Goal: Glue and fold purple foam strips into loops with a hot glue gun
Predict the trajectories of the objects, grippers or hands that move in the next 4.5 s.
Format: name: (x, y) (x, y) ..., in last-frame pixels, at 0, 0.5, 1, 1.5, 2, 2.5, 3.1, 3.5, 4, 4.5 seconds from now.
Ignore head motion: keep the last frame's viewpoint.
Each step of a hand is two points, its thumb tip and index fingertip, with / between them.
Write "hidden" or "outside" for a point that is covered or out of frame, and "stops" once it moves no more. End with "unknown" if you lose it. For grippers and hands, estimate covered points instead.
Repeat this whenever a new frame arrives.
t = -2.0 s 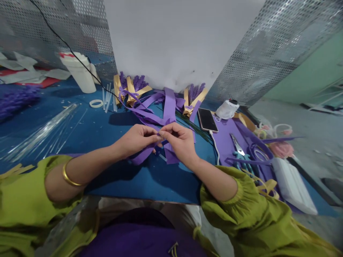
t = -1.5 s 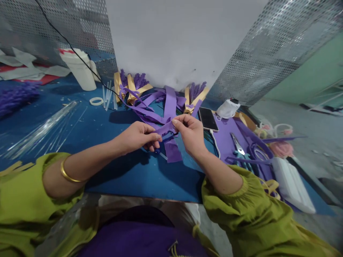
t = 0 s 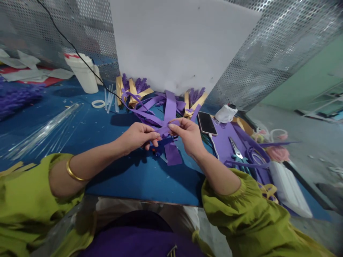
narrow purple foam strip: (167, 129) (173, 125) (169, 121) (175, 125) (175, 126) (169, 130) (166, 126) (165, 121) (165, 116) (164, 115)
left hand: (163, 136)/(160, 142) (162, 135)/(159, 141) (163, 131)/(160, 138) (164, 139)/(162, 144) (163, 138)/(161, 143) (162, 136)/(158, 143) (153, 133)/(148, 136) (143, 123)/(138, 125) (141, 113)/(138, 115) (140, 107)/(138, 110)
right hand: (170, 123)/(171, 126) (185, 113)/(186, 121) (171, 120)/(170, 127) (186, 115)/(190, 121) (189, 112)/(190, 115) (177, 119)/(177, 114) (182, 120)/(188, 127) (190, 117)/(193, 122) (190, 116)/(194, 121) (180, 123)/(185, 116)

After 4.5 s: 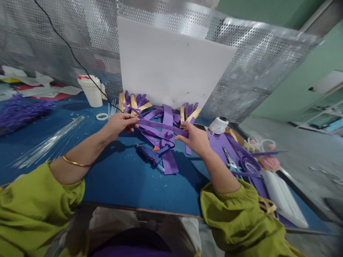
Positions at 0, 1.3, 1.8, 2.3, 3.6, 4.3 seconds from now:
narrow purple foam strip: (162, 126) (155, 125) (154, 123) (160, 126) (149, 127) (144, 124)
left hand: (141, 120)/(139, 122) (140, 115)/(138, 119) (128, 109)/(133, 112) (150, 121)/(150, 131) (141, 116)/(140, 119) (148, 118)/(148, 120)
right hand: (177, 134)/(181, 127) (174, 135)/(173, 132) (177, 132)/(173, 130) (170, 134)/(169, 138) (165, 145)/(168, 151) (158, 129)/(159, 126)

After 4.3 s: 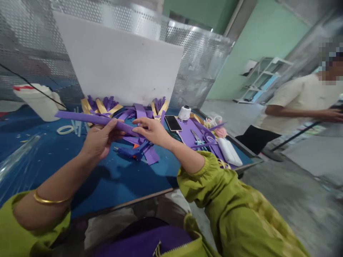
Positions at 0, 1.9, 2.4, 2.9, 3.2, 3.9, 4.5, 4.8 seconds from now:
narrow purple foam strip: (119, 126) (133, 132) (128, 132) stops
bundle of thin purple foam strips: (209, 137) hidden (157, 101) (138, 88) (130, 92) (133, 99) (127, 102) (127, 102)
broad purple foam piece: (140, 112) (140, 112) (140, 112) (140, 112) (140, 112) (140, 112) (140, 112) (147, 114)
left hand: (120, 119)/(121, 121) (133, 133)/(132, 133) (159, 118)/(161, 114) (119, 96)/(121, 96) (110, 93)/(114, 93) (113, 101)/(112, 95) (123, 127)/(125, 127) (122, 126)/(124, 126)

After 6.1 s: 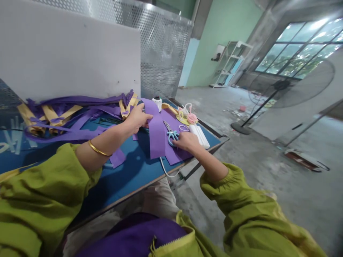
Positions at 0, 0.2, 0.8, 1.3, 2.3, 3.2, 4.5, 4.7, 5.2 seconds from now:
wide purple foam strip: (117, 157) (117, 157) (117, 157) (117, 157) (117, 157) (67, 110) (94, 172) (91, 174) (77, 176)
broad purple foam piece: (156, 130) (160, 131) (171, 126) hidden hidden hidden hidden hidden hidden
scissors with light blue handles: (171, 134) (173, 136) (197, 129) (170, 125) hidden (166, 126) stops
blue hot glue gun: (93, 159) (93, 159) (93, 159) (93, 159) (93, 159) (93, 159) (90, 158) (91, 157) (59, 152)
left hand: (153, 117)/(152, 109) (159, 118)/(159, 110) (172, 120)/(170, 120) unknown
right hand: (172, 140)/(179, 143) (174, 138)/(179, 141) (197, 132)/(200, 137) (171, 127)/(175, 127) (112, 121)/(114, 119) (85, 100)/(81, 93) (105, 147)/(93, 150) (104, 147)/(95, 149) (62, 160)/(68, 156)

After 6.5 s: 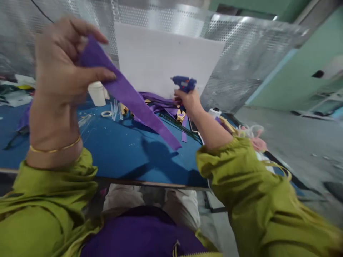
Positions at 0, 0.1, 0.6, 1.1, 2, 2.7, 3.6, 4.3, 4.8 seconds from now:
wide purple foam strip: (133, 99) (132, 89) (151, 126) (153, 126) (148, 124) (150, 123) (148, 124) (147, 123) (145, 121)
blue hot glue gun: (184, 84) (193, 71) (171, 82) (169, 87) (162, 86) (163, 85) (159, 87) (156, 88) (154, 90)
right hand: (175, 89)/(176, 91) (180, 76)/(181, 79) (161, 88)/(164, 90) (159, 93)/(160, 96) (156, 90)/(158, 97) (156, 89)/(157, 97) (153, 91)/(153, 98) (150, 94)/(151, 99) (148, 96)/(150, 100)

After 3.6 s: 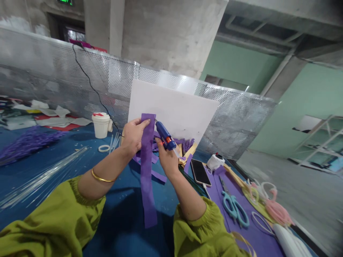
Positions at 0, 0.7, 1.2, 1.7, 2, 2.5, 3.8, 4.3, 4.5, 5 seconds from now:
wide purple foam strip: (146, 171) (145, 170) (144, 168) (143, 166) (143, 165) (142, 165) (145, 159) (150, 173) (151, 175) (162, 170)
blue hot glue gun: (165, 136) (161, 137) (159, 138) (158, 139) (157, 139) (157, 139) (152, 152) (131, 182) stops
left hand: (153, 120)/(150, 119) (149, 118)/(147, 116) (147, 117)/(145, 115) (145, 116)/(143, 113) (144, 115)/(142, 113) (144, 114)/(142, 113) (147, 113)/(147, 113) (153, 119)/(153, 119) (154, 120)/(154, 119) (156, 117)/(159, 117)
right hand: (158, 137)/(156, 142) (154, 140)/(154, 143) (152, 141)/(152, 144) (150, 142)/(152, 146) (149, 143)/(152, 147) (150, 142)/(152, 147) (153, 165)/(147, 160) (137, 174)/(135, 171) (146, 156)/(144, 156) (166, 135)/(166, 135)

